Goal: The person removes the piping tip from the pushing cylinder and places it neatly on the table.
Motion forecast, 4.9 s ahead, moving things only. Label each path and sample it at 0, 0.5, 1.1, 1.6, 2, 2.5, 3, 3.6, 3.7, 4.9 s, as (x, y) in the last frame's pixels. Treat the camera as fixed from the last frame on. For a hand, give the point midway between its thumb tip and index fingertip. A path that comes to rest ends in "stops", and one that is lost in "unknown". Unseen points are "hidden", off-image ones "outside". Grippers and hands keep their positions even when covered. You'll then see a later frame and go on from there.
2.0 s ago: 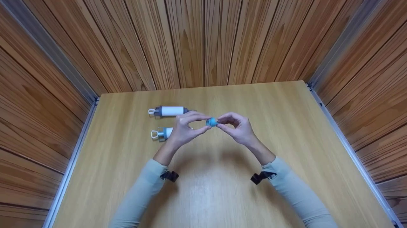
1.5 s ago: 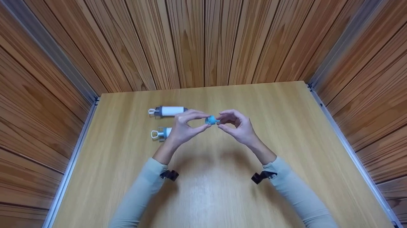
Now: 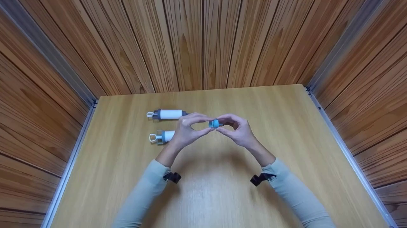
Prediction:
blue piping tip: (211, 124) (210, 123) (210, 124) (209, 124) (206, 124) (205, 124) (209, 117) (213, 112) (213, 113) (222, 126)
blue screw ring: (216, 124) (214, 123) (215, 122) (219, 121) (225, 121) (236, 119) (244, 113) (247, 114) (247, 114) (248, 124)
left hand: (216, 124) (214, 123) (212, 125) (209, 125) (205, 126) (204, 125) (208, 118) (212, 113) (212, 114) (222, 127)
right hand: (220, 125) (218, 124) (220, 124) (223, 123) (230, 123) (241, 121) (249, 115) (251, 115) (251, 115) (253, 125)

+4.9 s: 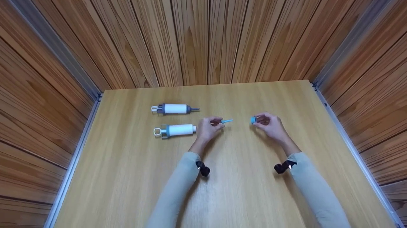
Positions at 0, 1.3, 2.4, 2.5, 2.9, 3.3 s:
blue piping tip: (226, 121) (223, 128) stops
left hand: (226, 123) (223, 129) (220, 117) (217, 114) (205, 107) (195, 105)
right hand: (258, 121) (257, 127) (258, 121) (258, 120) (253, 120) (245, 121)

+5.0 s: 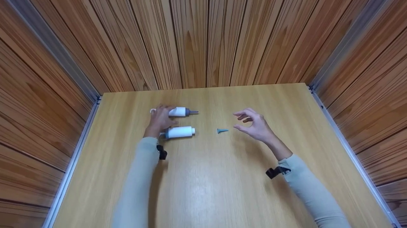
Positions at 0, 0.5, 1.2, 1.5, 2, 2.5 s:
left hand: (179, 115) (176, 118) (171, 118) (171, 117) (170, 114) (174, 111)
right hand: (238, 121) (241, 116) (244, 115) (243, 114) (244, 111) (244, 110)

